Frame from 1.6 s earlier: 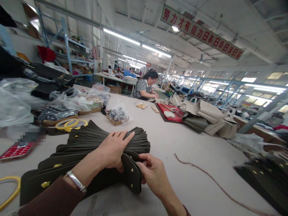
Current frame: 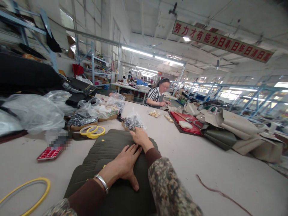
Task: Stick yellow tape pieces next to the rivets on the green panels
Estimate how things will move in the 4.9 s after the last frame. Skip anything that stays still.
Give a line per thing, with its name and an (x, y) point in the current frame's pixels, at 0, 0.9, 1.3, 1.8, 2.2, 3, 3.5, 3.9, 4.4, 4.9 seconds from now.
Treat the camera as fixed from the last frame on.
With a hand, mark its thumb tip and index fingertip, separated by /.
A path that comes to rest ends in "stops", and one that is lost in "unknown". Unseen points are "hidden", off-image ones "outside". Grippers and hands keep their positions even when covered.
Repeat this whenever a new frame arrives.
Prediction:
stack of dark green panels: (115, 168) (116, 183) (113, 201) outside outside outside outside outside outside outside
left hand: (138, 191)/(143, 147) outside/(146, 174) outside/(150, 195) outside outside outside unknown
right hand: (133, 132)/(134, 129) (127, 152)/(130, 144) (125, 165)/(127, 153) (122, 183)/(119, 171) (124, 189)/(122, 173) outside outside outside outside outside

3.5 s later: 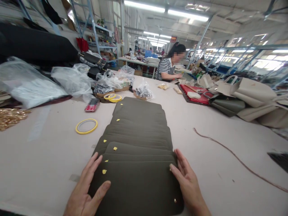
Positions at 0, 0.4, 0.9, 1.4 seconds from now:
left hand: (103, 181)/(100, 160) (98, 174)/(92, 158) (103, 172)/(95, 163) (89, 175)/(85, 167)
right hand: (173, 164)/(176, 150) (172, 159)/(172, 151) (171, 158)/(172, 156) (169, 158)/(169, 154)

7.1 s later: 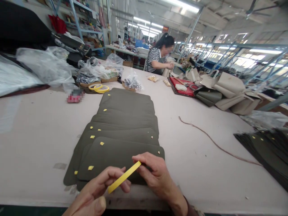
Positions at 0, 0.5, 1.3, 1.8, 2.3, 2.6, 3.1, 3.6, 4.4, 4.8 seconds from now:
yellow tape roll: (124, 178) (122, 166) (126, 169) (142, 175) (134, 166) (133, 166) (133, 166) (134, 167) (141, 159) (143, 160)
left hand: (111, 189)/(127, 178) (130, 180)/(131, 179) (133, 185)/(142, 177) (152, 190)/(159, 190) (141, 177)/(147, 178) (140, 178)/(146, 178) (142, 179)/(148, 177) (142, 180)/(145, 163) (150, 168)/(154, 170) (149, 172)/(155, 173)
right hand: (137, 167)/(130, 162) (141, 173)/(134, 164) (148, 179)/(143, 184) (160, 170)/(162, 175) (159, 175)/(159, 180) (160, 175)/(158, 174) (160, 177)/(158, 180) (153, 178)/(148, 172) (155, 168)/(155, 171) (159, 155)/(160, 159)

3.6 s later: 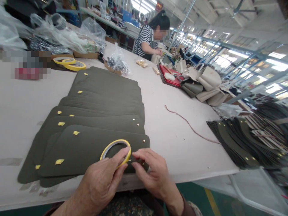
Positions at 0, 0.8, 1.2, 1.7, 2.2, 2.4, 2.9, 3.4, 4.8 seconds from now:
stack of dark green panels: (98, 120) (98, 120) (98, 120) (98, 120) (98, 120) (98, 120) (98, 120) (97, 125) (96, 128)
yellow tape roll: (116, 155) (124, 147) (126, 147) (121, 144) (121, 144) (121, 144) (120, 143) (106, 130) (112, 143)
left hand: (124, 167)/(129, 150) (133, 154)/(138, 156) (133, 158)/(139, 158) (130, 153)/(134, 154) (127, 152)/(134, 154) (127, 153)/(134, 154) (129, 152)/(133, 152) (118, 138)/(120, 137) (122, 153)/(123, 141)
right hand: (137, 163)/(132, 158) (139, 154)/(139, 156) (144, 141)/(145, 144) (143, 140)/(144, 143) (144, 140)/(143, 140) (146, 139)/(147, 141) (146, 137)/(144, 139) (141, 131)/(141, 132) (135, 152)/(132, 143)

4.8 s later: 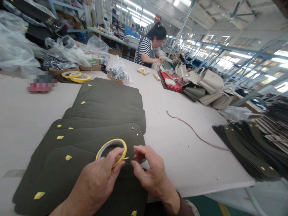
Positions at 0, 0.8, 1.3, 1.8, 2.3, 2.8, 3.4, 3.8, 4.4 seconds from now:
yellow tape roll: (111, 154) (120, 157) (115, 153) (115, 154) (111, 149) (110, 155) (117, 154) (115, 151) (114, 152)
left hand: (121, 164)/(122, 151) (127, 170)/(134, 172) (122, 164)/(128, 164) (123, 164)/(128, 164) (119, 161)/(126, 157) (119, 167)/(122, 154) (124, 166)/(131, 165) (123, 163)/(128, 161) (121, 162)/(127, 161)
right hand: (135, 162)/(131, 153) (137, 157)/(138, 161) (142, 155)/(142, 158) (144, 155)/(144, 158) (141, 164)/(141, 167) (127, 163)/(122, 164) (138, 150)/(139, 153) (139, 147)/(139, 151) (140, 148)/(138, 151)

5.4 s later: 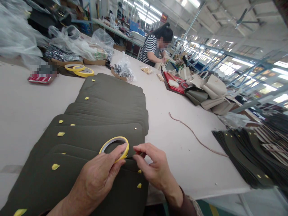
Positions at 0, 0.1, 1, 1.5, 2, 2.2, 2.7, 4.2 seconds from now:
left hand: (121, 162)/(125, 147) (122, 162)/(125, 149) (123, 163)/(129, 162) (124, 159)/(127, 158) (124, 158)/(127, 157) (121, 157)/(128, 153) (122, 162)/(125, 149) (124, 155)/(127, 155)
right hand: (137, 156)/(133, 151) (130, 160)/(123, 157) (140, 147)/(140, 150) (138, 147)/(136, 147) (138, 148)/(135, 150) (136, 158)/(136, 160) (129, 157)/(124, 158) (137, 143)/(135, 146)

